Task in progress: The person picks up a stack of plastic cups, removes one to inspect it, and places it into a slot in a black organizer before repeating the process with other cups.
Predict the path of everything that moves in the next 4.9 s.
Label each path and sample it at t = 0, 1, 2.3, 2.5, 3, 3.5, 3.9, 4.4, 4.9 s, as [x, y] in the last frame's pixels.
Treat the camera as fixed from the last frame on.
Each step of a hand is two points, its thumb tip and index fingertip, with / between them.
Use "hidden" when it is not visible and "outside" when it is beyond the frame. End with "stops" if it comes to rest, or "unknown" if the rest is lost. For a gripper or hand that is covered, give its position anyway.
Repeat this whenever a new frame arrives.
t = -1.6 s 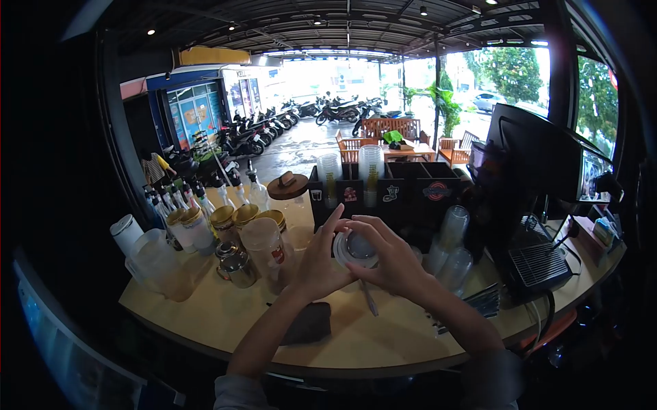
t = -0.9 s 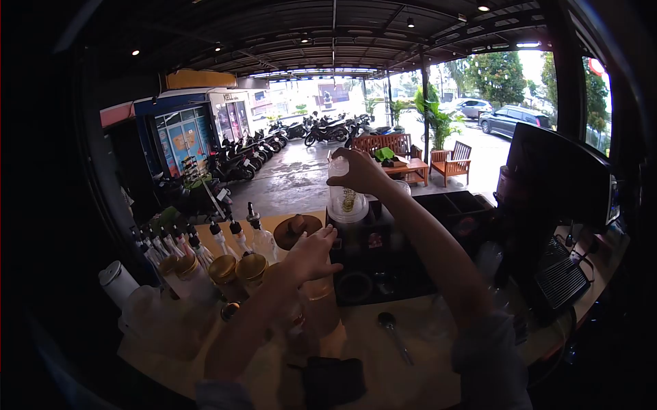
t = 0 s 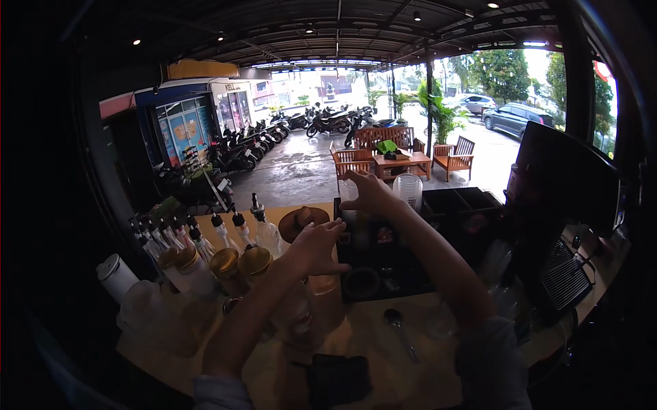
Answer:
stack of clear plastic cups with yellow print: [497, 262] [499, 264] [506, 235] [506, 226] [400, 278] [383, 292] [384, 297] [407, 263] [395, 278]
short stack of clear plastic cups: hidden [512, 302] [540, 268] [554, 271] [514, 388] outside [407, 408] [394, 369] [421, 393]
left hand: [347, 266]/[343, 220] [492, 290]/[487, 262] [511, 281]/[504, 232] [516, 280]/[507, 225] [445, 351]/[413, 310] [398, 364]/[365, 322] [394, 362]/[366, 324] [388, 353]/[356, 319] [377, 352]/[337, 317]
right hand: [341, 205]/[344, 175] [508, 265]/[520, 234] [526, 254]/[544, 215] [532, 252]/[553, 209] [439, 353]/[452, 271] [386, 364]/[388, 307] [381, 362]/[387, 310] [397, 325]/[414, 278] [422, 334]/[426, 288]

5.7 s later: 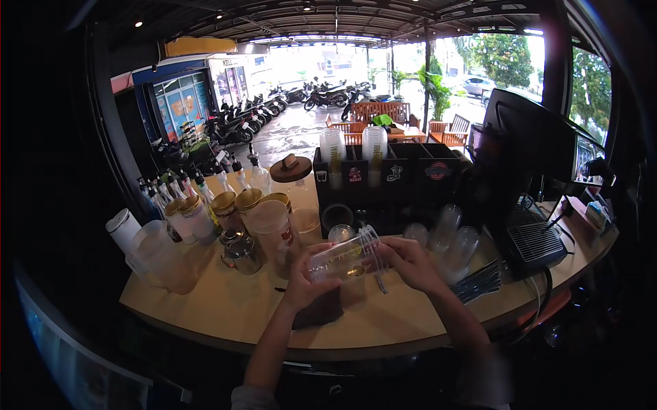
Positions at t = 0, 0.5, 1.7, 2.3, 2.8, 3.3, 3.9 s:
stack of clear plastic cups with yellow print: [346, 258] [348, 255] [355, 249] [354, 251] [354, 249] stops
left hand: [339, 278]/[330, 243] [336, 277]/[327, 242] [350, 269]/[334, 235] [348, 271]/[331, 239] [349, 267]/[332, 234] [337, 254]/[333, 235] [343, 251]/[329, 230]
right hand: [380, 244]/[366, 245] [393, 251]/[383, 246] [390, 235]/[380, 218] [384, 230]/[370, 222] [383, 235]/[370, 233] stops

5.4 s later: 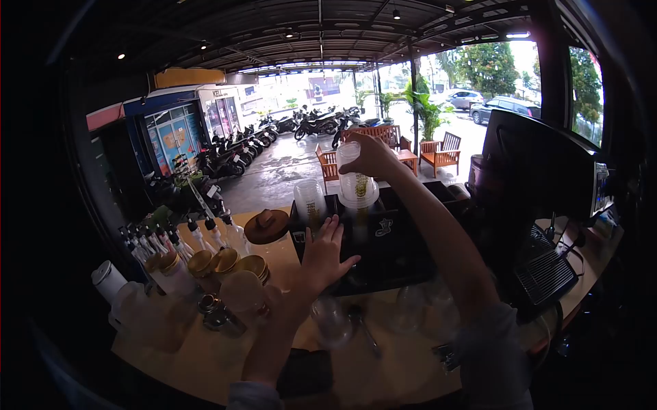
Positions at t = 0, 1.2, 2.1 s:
short stack of clear plastic cups: [331, 320] [331, 320] [330, 305]
left hand: [357, 255]/[340, 218] [353, 246]/[339, 211] [314, 347]/[302, 326]
right hand: [342, 168]/[346, 138] [343, 195]/[356, 159] [327, 347]/[339, 297]

